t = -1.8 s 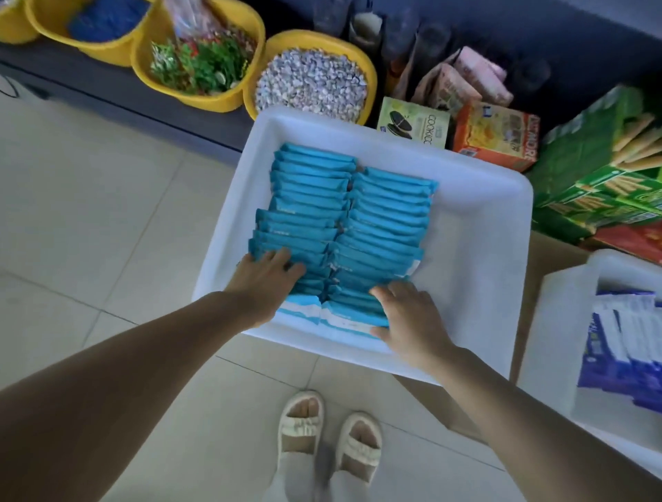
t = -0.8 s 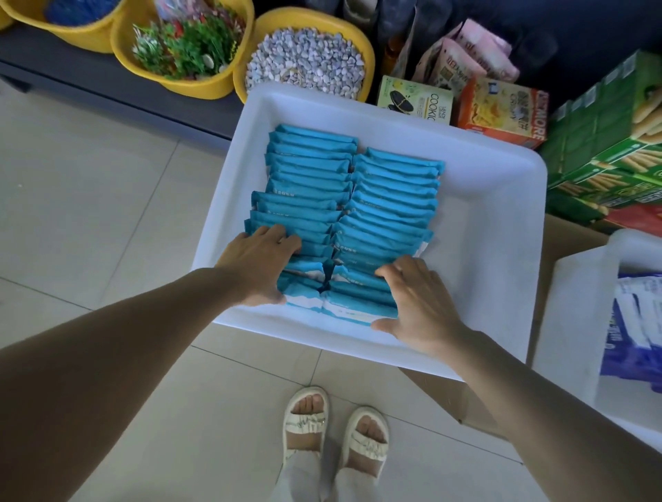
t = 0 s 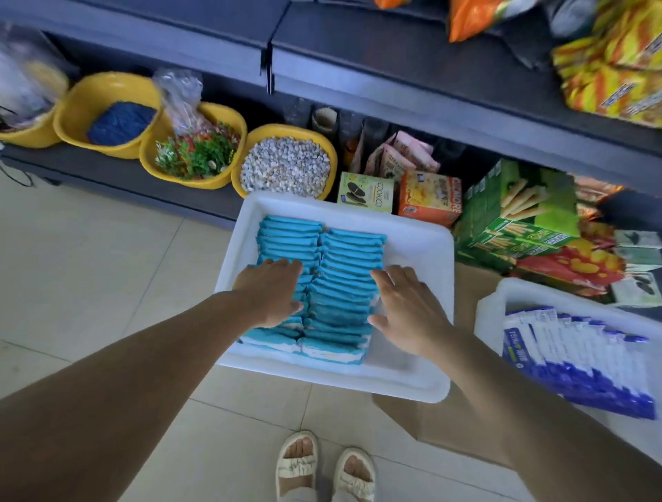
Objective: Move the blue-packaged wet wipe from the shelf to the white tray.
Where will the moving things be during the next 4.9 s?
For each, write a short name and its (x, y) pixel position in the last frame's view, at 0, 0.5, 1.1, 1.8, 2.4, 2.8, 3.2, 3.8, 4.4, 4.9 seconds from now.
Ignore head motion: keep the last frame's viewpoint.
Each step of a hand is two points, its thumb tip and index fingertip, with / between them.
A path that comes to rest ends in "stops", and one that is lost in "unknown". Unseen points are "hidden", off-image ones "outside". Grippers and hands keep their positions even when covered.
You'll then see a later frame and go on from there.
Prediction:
left hand: (303, 297)/(301, 265) outside unknown
right hand: (366, 308)/(370, 263) outside unknown

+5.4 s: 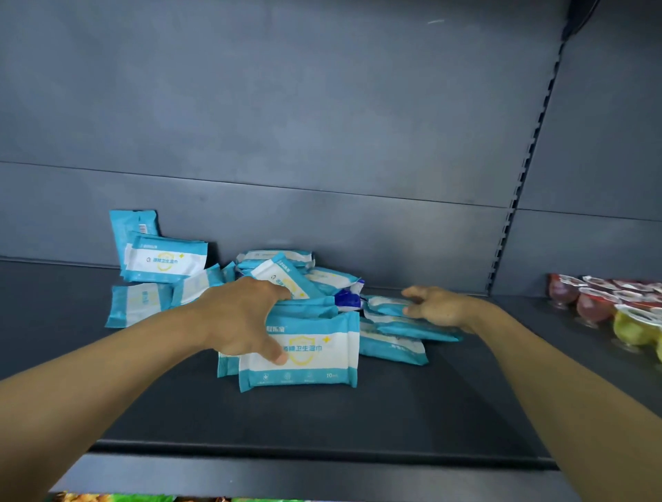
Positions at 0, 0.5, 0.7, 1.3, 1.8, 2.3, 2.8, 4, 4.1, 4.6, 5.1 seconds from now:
stack of blue wet wipe packs: (296, 347) (295, 347) (295, 348) (264, 355) (257, 358) (257, 357) (250, 358) (240, 359) (239, 358) (233, 357) (233, 355)
small stack of blue wet wipe packs: (405, 317) (409, 325) (416, 325) (433, 308) (387, 346) (396, 320) (388, 346) (375, 360) (369, 371) (373, 384) (373, 384)
blue wet wipe pack: hidden hidden hidden hidden hidden hidden hidden (341, 333) (341, 333) (349, 335) (401, 279)
left hand: (292, 357)/(299, 300) (288, 356)/(296, 312) (288, 356)/(296, 306) (256, 364)/(268, 299) (249, 368)/(260, 300) (248, 367)/(258, 301) (242, 368)/(253, 303) (233, 370)/(245, 317) (230, 371)/(244, 315) (228, 363)/(239, 289) (228, 365)/(238, 294)
right hand: (402, 309)/(399, 293) (400, 319)/(413, 309) (412, 334)/(415, 321) (427, 316)/(433, 300) (388, 326)/(369, 326) (404, 307)/(397, 308) (393, 330)/(366, 299) (406, 349)/(412, 326) (397, 359)/(404, 343) (347, 342)/(362, 324) (412, 261)/(422, 235)

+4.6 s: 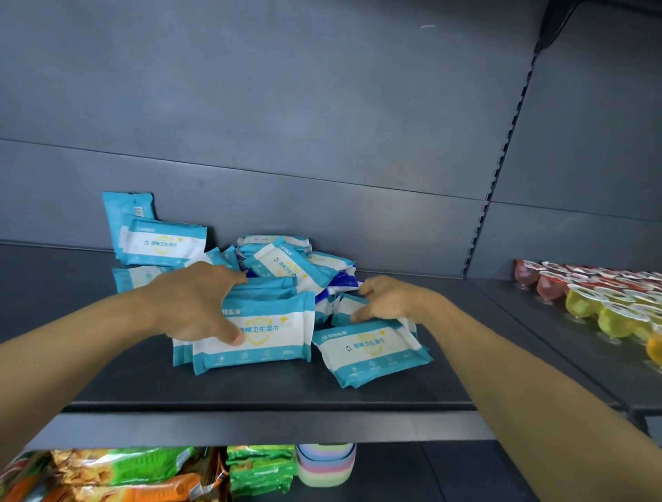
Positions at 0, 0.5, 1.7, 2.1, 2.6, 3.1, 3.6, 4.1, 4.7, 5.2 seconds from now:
stack of blue wet wipe packs: (252, 329) (253, 328) (254, 328) (252, 327) (146, 340) outside outside outside outside outside
small stack of blue wet wipe packs: (372, 352) (372, 352) (383, 350) (382, 334) (314, 337) outside outside outside outside outside
blue wet wipe pack: (354, 309) (402, 259) hidden hidden hidden hidden hidden hidden hidden hidden
left hand: (249, 334)/(251, 269) (249, 336)/(252, 273) (253, 332)/(252, 269) (266, 331)/(253, 274) (149, 353)/(146, 279) outside outside outside outside outside
right hand: (349, 317)/(360, 302) (408, 245)/(418, 222) (373, 387)/(376, 344) (372, 345)/(372, 295) (295, 348)/(303, 313) outside outside outside outside outside

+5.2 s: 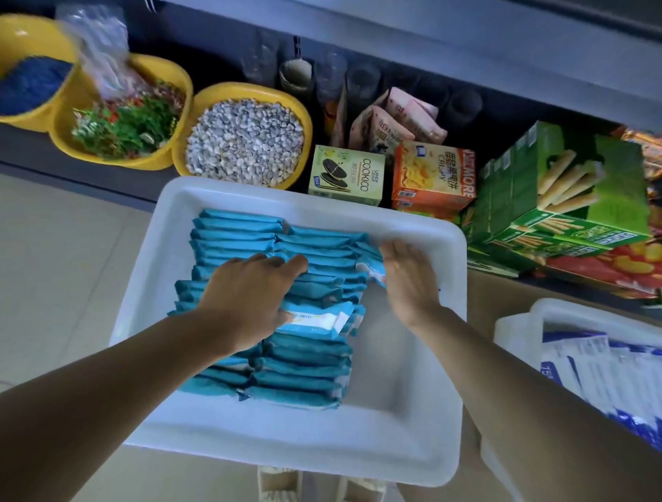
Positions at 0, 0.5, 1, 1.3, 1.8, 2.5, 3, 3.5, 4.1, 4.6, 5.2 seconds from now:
stack of blue wet wipe packs: (316, 311) (334, 314) (402, 322) (401, 335) (397, 311) (390, 313) (367, 288) (416, 305) (386, 313) stops
small stack of blue wet wipe packs: (374, 263) (383, 266) (393, 259) stops
left hand: (310, 295)/(316, 244) (330, 301)/(335, 253) (395, 310)/(405, 268) (383, 305)/(401, 298) (387, 311)/(393, 273) (332, 308)/(359, 257) (320, 313)/(325, 265) (275, 296)/(292, 260) (227, 318)/(238, 267) (212, 347)/(230, 329) (279, 399)/(289, 351)
right hand: (395, 283)/(389, 257) (427, 281)/(414, 279) (483, 267)/(460, 245) (487, 270)/(476, 251) (418, 319)/(430, 288) (404, 368)/(433, 328) (394, 313)/(405, 290) (359, 313)/(367, 267) (308, 323)/(322, 285) (303, 375)/(336, 332) (305, 368)/(317, 339)

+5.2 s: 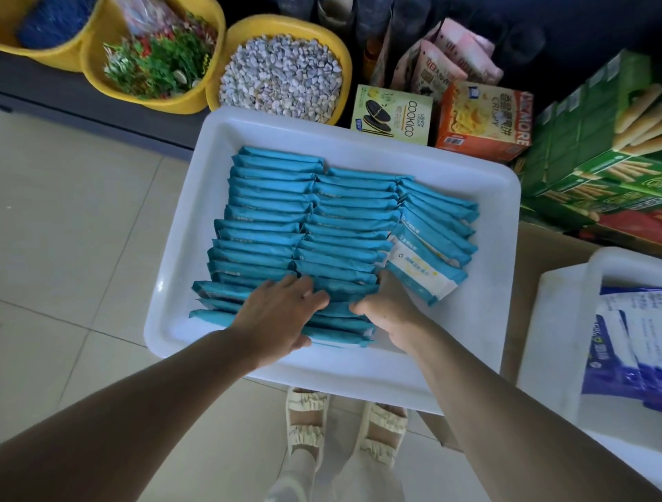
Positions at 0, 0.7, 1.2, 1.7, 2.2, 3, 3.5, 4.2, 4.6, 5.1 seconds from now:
stack of blue wet wipe packs: (426, 264) (426, 264) (426, 264) (426, 264) (426, 264) (428, 242) (498, 255) (498, 255) hidden hidden
left hand: (323, 334)/(333, 290) (286, 304)/(277, 279) (226, 305)/(236, 284) (228, 284)/(243, 264) (326, 287)/(345, 231) (367, 257)/(386, 211) (380, 249)/(405, 197) unknown
right hand: (346, 309)/(356, 283) (357, 283)/(373, 254) (286, 274)/(280, 252) (290, 294)/(290, 274) (381, 257)/(398, 225) (447, 265)/(434, 245) (474, 248)/(463, 224) unknown

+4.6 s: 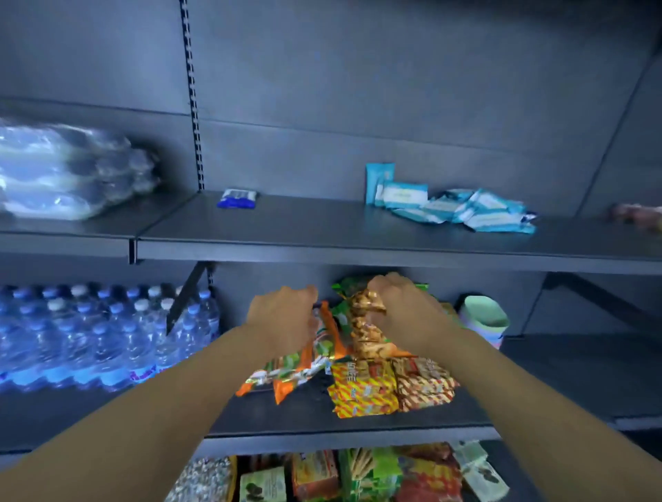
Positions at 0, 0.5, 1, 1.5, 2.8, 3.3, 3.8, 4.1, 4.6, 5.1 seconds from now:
blue wet wipe pack: (417, 215) (417, 215) (417, 215) (427, 220) (411, 232) (407, 222) (432, 225) (437, 226) stops
few blue wet wipe packs: (445, 207) (445, 207) (445, 207) (445, 207) (449, 206) (455, 187) (440, 200) (446, 205) (450, 207) (453, 205)
left hand: (317, 311)/(312, 294) (397, 240)/(386, 223) (438, 217)/(431, 205) (415, 215)/(424, 209) (414, 232)/(405, 216) (406, 218)/(404, 209) (425, 219)/(414, 194) (434, 221)/(436, 203) (443, 227)/(442, 211) (450, 224)/(439, 213)
right hand: (365, 310)/(369, 285) (460, 245)/(461, 217) (499, 220)/(499, 205) (465, 201)/(473, 195) (457, 205)/(460, 193) (465, 189)/(466, 182) (450, 210)/(443, 202) (472, 196)/(458, 197) (491, 230)/(493, 207) (492, 208)/(502, 199)

